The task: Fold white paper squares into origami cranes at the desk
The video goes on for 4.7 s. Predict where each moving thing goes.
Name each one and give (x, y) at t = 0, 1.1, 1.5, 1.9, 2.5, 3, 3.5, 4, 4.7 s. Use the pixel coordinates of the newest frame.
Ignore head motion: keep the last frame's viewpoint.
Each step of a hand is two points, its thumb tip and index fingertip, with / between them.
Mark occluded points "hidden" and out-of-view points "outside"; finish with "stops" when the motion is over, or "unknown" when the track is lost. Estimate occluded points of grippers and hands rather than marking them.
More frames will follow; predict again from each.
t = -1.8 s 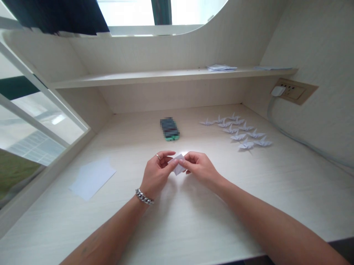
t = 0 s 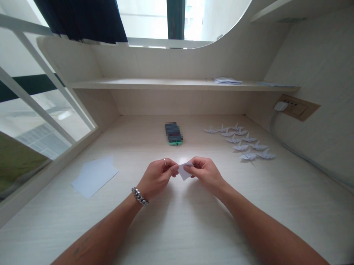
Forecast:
partly folded white origami paper: (185, 171) (182, 164) (182, 164) (181, 164) (183, 162) (181, 168) (179, 172) stops
left hand: (179, 166)/(178, 174) (181, 164)/(181, 159) (181, 164)/(181, 159) (177, 161)/(180, 158) (178, 164)/(180, 158) (181, 166)/(179, 154) (182, 170)/(180, 165) (183, 167)/(180, 168) (179, 163)/(179, 161)
right hand: (184, 166)/(186, 171) (182, 168)/(178, 161) (182, 169)/(178, 160) (184, 167)/(178, 159) (190, 158)/(186, 154) (186, 162)/(182, 159) (183, 164)/(183, 166) (182, 166)/(181, 167) (183, 169)/(182, 170)

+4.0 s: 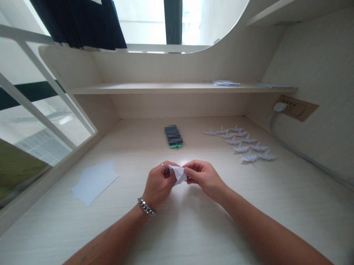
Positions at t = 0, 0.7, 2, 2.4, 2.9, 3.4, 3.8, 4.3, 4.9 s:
partly folded white origami paper: (178, 174) (178, 176) (180, 174) (179, 171) (177, 171) (182, 170) (178, 166) (178, 166) (180, 171)
left hand: (184, 170)/(181, 171) (180, 167)/(180, 164) (186, 177)/(184, 165) (184, 171)/(180, 163) (183, 174)/(179, 161) (185, 175)/(181, 157) (183, 168)/(174, 152) (181, 168)/(175, 152) (181, 174)/(181, 156)
right hand: (183, 170)/(182, 170) (184, 172)/(184, 174) (185, 167)/(184, 166) (183, 173)/(183, 164) (183, 178)/(180, 164) (188, 172)/(181, 167) (184, 168)/(183, 170) (183, 170)/(183, 170) (189, 172)/(183, 165)

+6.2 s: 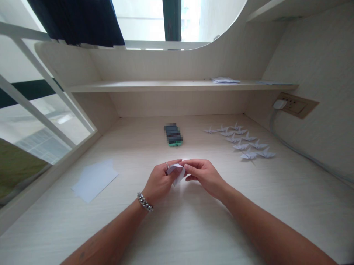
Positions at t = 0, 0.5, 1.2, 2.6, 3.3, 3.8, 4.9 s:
left hand: (183, 167)/(185, 162) (185, 169)/(188, 163) (185, 176)/(183, 157) (187, 177)/(184, 158) (179, 172)/(182, 155) (183, 171)/(183, 163) (185, 167)/(182, 169)

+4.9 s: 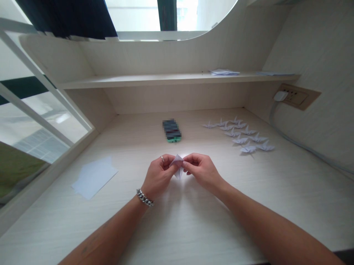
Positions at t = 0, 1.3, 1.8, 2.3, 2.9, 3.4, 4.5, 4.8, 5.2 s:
partly folded white origami paper: (178, 164) (181, 160) (184, 161) (184, 162) (181, 162) (180, 163) (184, 177) stops
left hand: (183, 162)/(180, 164) (174, 156)/(177, 156) (179, 160)/(182, 159) (182, 164)/(183, 162) (181, 161)/(179, 162) (182, 163)/(180, 163) (187, 172)/(183, 177) stops

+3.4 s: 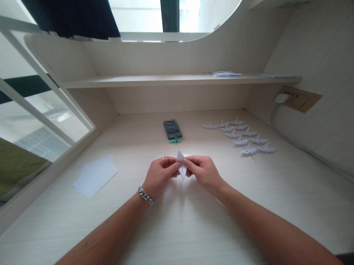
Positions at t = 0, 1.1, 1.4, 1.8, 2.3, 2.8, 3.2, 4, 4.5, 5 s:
partly folded white origami paper: (181, 163) (185, 177) (186, 176) (187, 175) (183, 165) (184, 163) stops
left hand: (183, 163)/(182, 163) (188, 172)/(185, 178) (189, 174)/(186, 178) (190, 174)/(185, 178) (183, 162)/(182, 164) (185, 165)/(180, 158) (188, 169)/(183, 160) (190, 168)/(189, 176) (193, 174)/(189, 177) (192, 176)/(186, 182)
right hand: (183, 160)/(178, 165) (183, 162)/(182, 168) (184, 159)/(183, 166) (185, 160)/(184, 161) (183, 162)/(180, 166) (182, 163)/(181, 163) (185, 159)/(182, 160) (187, 157)/(185, 158) (185, 160)/(184, 160) (184, 161)/(182, 161)

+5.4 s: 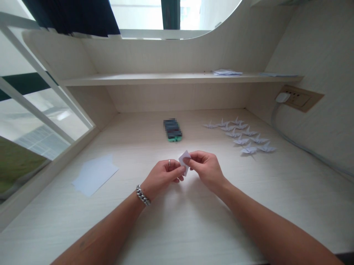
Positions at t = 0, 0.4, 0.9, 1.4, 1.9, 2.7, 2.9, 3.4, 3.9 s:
partly folded white origami paper: (185, 161) (186, 159) (182, 166) (180, 165) (180, 162) (182, 161) (182, 167) (182, 165) (183, 169)
left hand: (188, 170)/(184, 175) (188, 174)/(183, 172) (181, 164)/(179, 162) (180, 163)/(179, 161) (183, 163)/(180, 164) (179, 161)/(178, 164) (181, 166)/(180, 169) (179, 162)/(179, 164) (180, 164)/(180, 167)
right hand: (184, 159)/(183, 159) (185, 159)/(184, 157) (182, 163)/(180, 160) (182, 163)/(181, 160) (183, 162)/(185, 155) (182, 163)/(185, 168) (181, 164)/(181, 166) (183, 163)/(183, 166) (182, 166)/(181, 169)

